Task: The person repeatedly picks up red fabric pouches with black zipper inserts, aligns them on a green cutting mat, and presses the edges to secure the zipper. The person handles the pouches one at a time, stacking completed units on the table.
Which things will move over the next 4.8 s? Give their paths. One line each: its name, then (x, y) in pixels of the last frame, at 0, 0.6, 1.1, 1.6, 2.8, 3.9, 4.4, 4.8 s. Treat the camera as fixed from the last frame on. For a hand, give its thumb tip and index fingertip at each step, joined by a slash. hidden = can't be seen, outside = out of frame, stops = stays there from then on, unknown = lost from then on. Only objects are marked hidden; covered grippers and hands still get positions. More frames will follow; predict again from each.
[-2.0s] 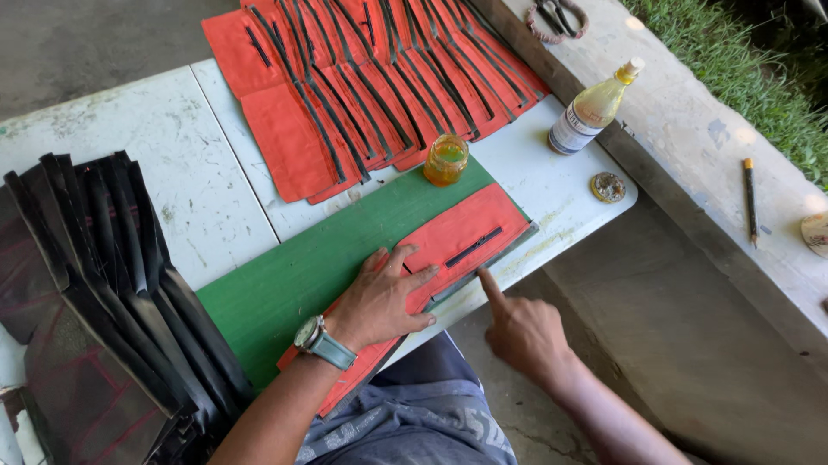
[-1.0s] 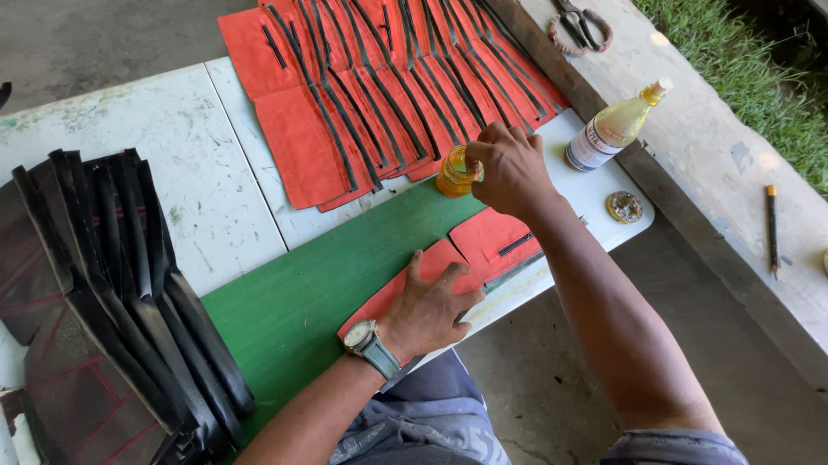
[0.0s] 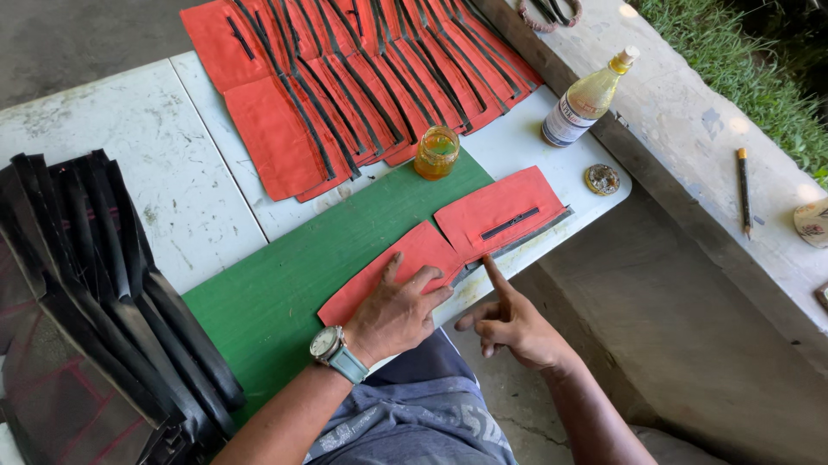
red zippered fabric pouch with dark patterned back: (446, 244) (443, 245) (454, 252) (459, 255) (444, 246) (419, 214) (435, 237) (436, 241)
left hand: (430, 317)/(447, 290) (410, 337)/(427, 295) (421, 314)/(440, 288) (428, 303)/(435, 284) (414, 277)/(392, 234) (407, 276)/(392, 230) stops
right hand: (485, 328)/(488, 256) (489, 321)/(477, 268) (479, 351)/(481, 266) (466, 358)/(472, 273) (439, 369)/(427, 305) (494, 178)/(455, 160) (450, 395)/(431, 297) (417, 406)/(393, 318)

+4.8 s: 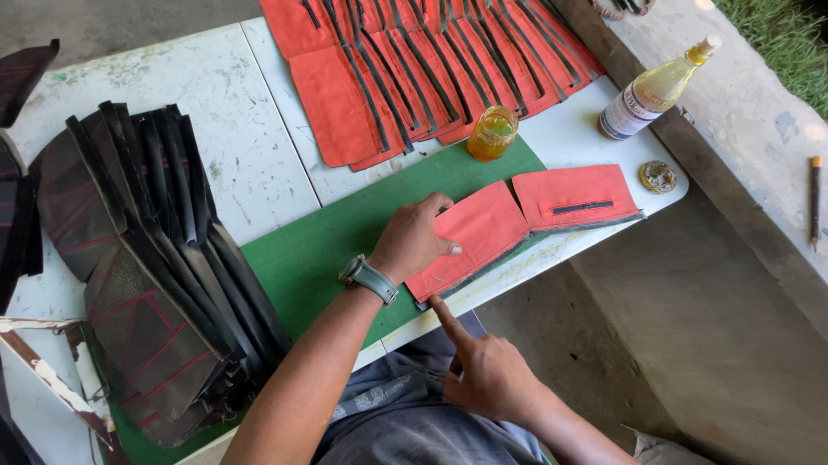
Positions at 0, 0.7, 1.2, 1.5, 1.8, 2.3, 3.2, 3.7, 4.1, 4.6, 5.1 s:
red zippered fabric pouch with dark patterned back: (516, 207) (530, 218) (525, 218) (524, 215) (529, 213) (545, 206) (545, 206) (545, 206) (545, 206) (526, 212) (463, 210)
round glue-crusted jar lid: (657, 177) (657, 177) (657, 177) (657, 177) (657, 177) (657, 177) (539, 211) (495, 211) (353, 217) (336, 213) (336, 213)
left hand: (459, 250)/(449, 205) (434, 276)/(433, 278) (433, 278)/(425, 274) (432, 278)/(432, 271) (432, 280)/(428, 278) (474, 270)/(464, 271) (565, 215)/(572, 201) (524, 226)/(526, 215) (361, 212)/(347, 194) (454, 233)/(437, 217) (416, 275)/(406, 232)
right hand: (459, 376)/(443, 290) (468, 347)/(461, 298) (446, 325)/(440, 270) (467, 326)/(478, 260) (571, 300)/(606, 251) (690, 278)/(764, 229) (599, 246)/(664, 177) (553, 207)/(571, 151) (582, 252)/(622, 195) (558, 184)/(557, 130) (510, 170)/(498, 132)

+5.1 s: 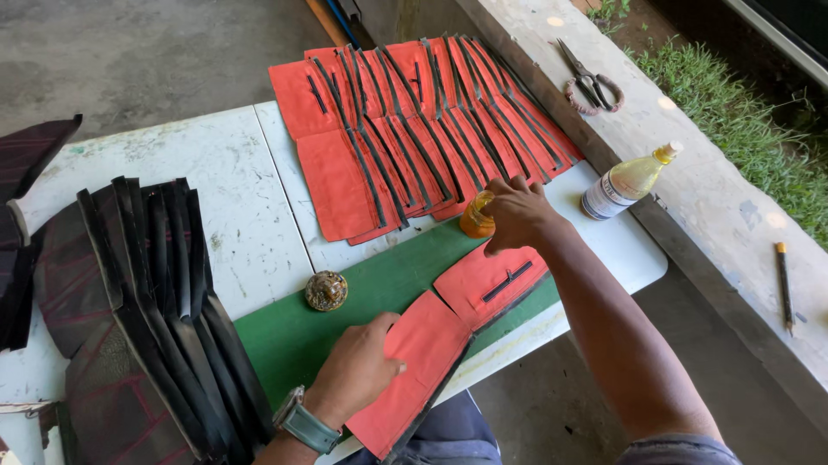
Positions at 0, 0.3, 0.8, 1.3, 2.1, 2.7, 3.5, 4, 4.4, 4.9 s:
red zippered fabric pouch with dark patterned back: (450, 311) (450, 308) (458, 319) (460, 320) (445, 326) (464, 319) (444, 322) (447, 319) (467, 304) (471, 291)
left hand: (401, 364)/(391, 317) (396, 362)/(394, 313) (384, 369)/(384, 314) (384, 370)/(384, 314) (383, 370)/(383, 316) (386, 368)/(387, 312) (384, 366)/(385, 314) (387, 364)/(387, 312) (413, 348)/(414, 298) (421, 334)/(423, 286)
right hand: (493, 256)/(482, 218) (527, 262)/(505, 226) (562, 346)/(561, 277) (542, 365)/(539, 289) (529, 363)/(514, 303) (563, 319)/(555, 271) (490, 369)/(469, 328) (494, 378)/(473, 332) (505, 240)/(498, 213) (506, 245)/(505, 209)

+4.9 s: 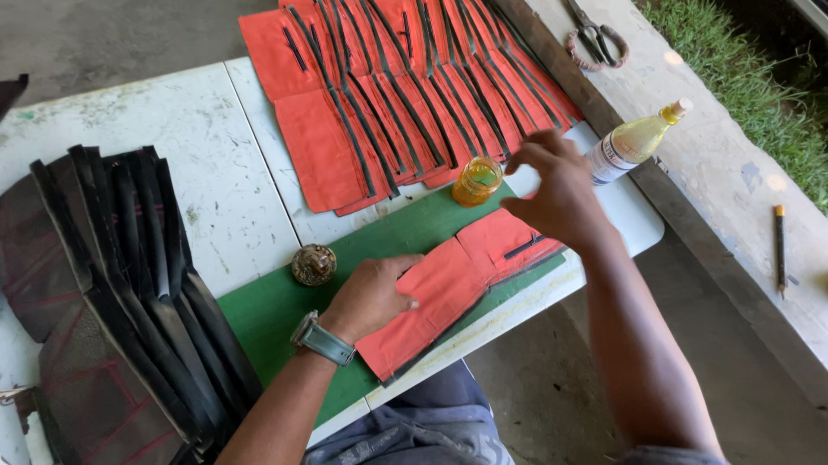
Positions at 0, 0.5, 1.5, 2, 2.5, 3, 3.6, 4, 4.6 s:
red zippered fabric pouch with dark patterned back: (471, 262) (475, 265) (473, 259) (486, 246) (486, 248) (486, 252) (483, 254) (488, 253) (496, 187)
left hand: (416, 306)/(418, 256) (417, 305)/(420, 255) (421, 301)/(421, 253) (435, 302)/(431, 245) (428, 297)/(429, 241) (430, 300)/(430, 244) (428, 300)/(430, 245) (431, 299)/(432, 245) (432, 175)/(440, 118)
right hand: (507, 212)/(507, 173) (492, 376)/(488, 283) (484, 307)/(482, 269) (507, 211)/(479, 181) (529, 339)/(518, 247) (487, 393)/(468, 299) (447, 410)/(413, 345) (456, 393)/(431, 334) (651, 323)/(723, 304)

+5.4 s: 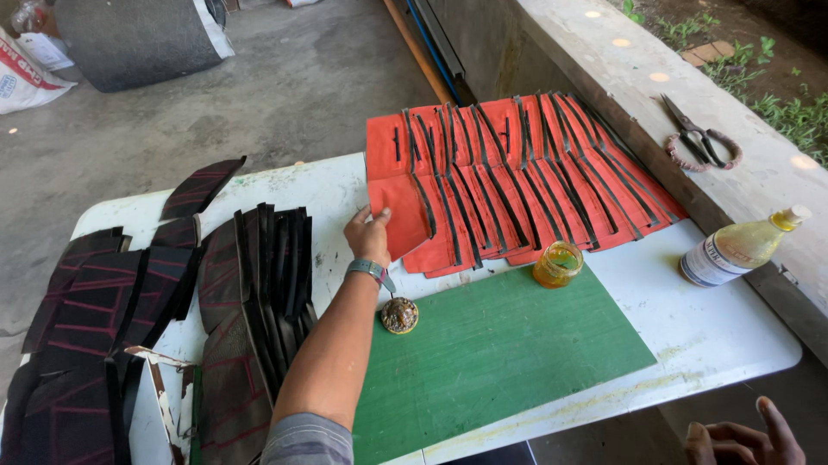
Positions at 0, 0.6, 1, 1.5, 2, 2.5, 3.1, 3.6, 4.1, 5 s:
red zippered fabric pouch with dark patterned back: (230, 314) (230, 314) (239, 337) (242, 332) (262, 337) (516, 365) (500, 374) (495, 368) (500, 363) (500, 370)
left hand: (388, 208)/(371, 202) (355, 223)/(336, 214) (239, 264)/(227, 265) (243, 278)/(233, 271) (218, 266)/(189, 243) (453, 397)/(440, 372) (563, 414)/(565, 356) (562, 393)/(571, 355) (553, 391)/(580, 381) (543, 373)/(552, 353)
right hand: (705, 419)/(762, 398) (669, 410)/(723, 391) (637, 399)/(682, 376) (632, 401)/(677, 373) outside/(527, 345) (643, 360)/(682, 299) (572, 308)/(568, 264) (670, 368)/(662, 287) (666, 414)/(667, 343) (610, 454)/(609, 365)

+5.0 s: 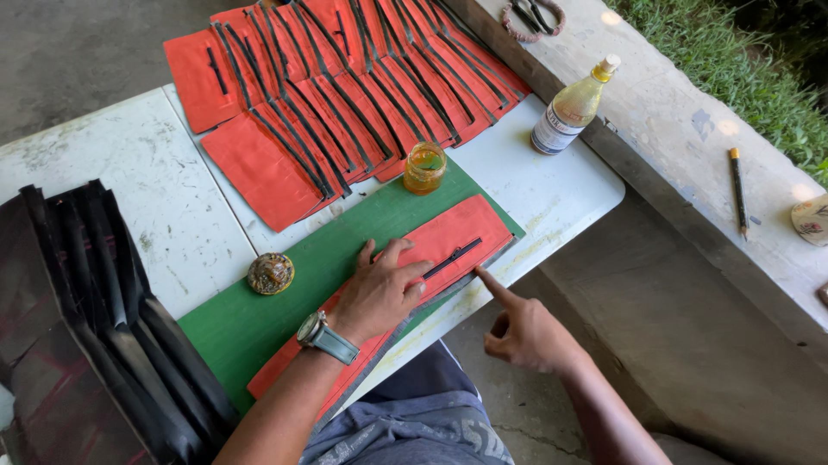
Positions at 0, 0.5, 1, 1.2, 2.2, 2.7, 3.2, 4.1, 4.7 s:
red zippered fabric pouch with dark patterned back: (386, 297) (384, 300) (387, 296) (389, 293) (427, 262) (440, 243) (447, 254) (448, 247) (446, 245)
left hand: (425, 287)/(431, 265) (423, 292)/(428, 267) (427, 288)/(430, 264) (425, 288)/(429, 265) (414, 329)/(418, 297) (422, 310)/(443, 290) (417, 301)/(431, 280) (418, 289)/(395, 238) (416, 289)/(393, 239)
right hand: (493, 339)/(482, 261) (515, 291)/(502, 239) (454, 361)/(445, 296) (455, 354)/(436, 298) (453, 197)/(426, 170) (529, 255)/(504, 188) (485, 370)/(464, 286) (436, 408)/(416, 317) (423, 392)/(393, 335)

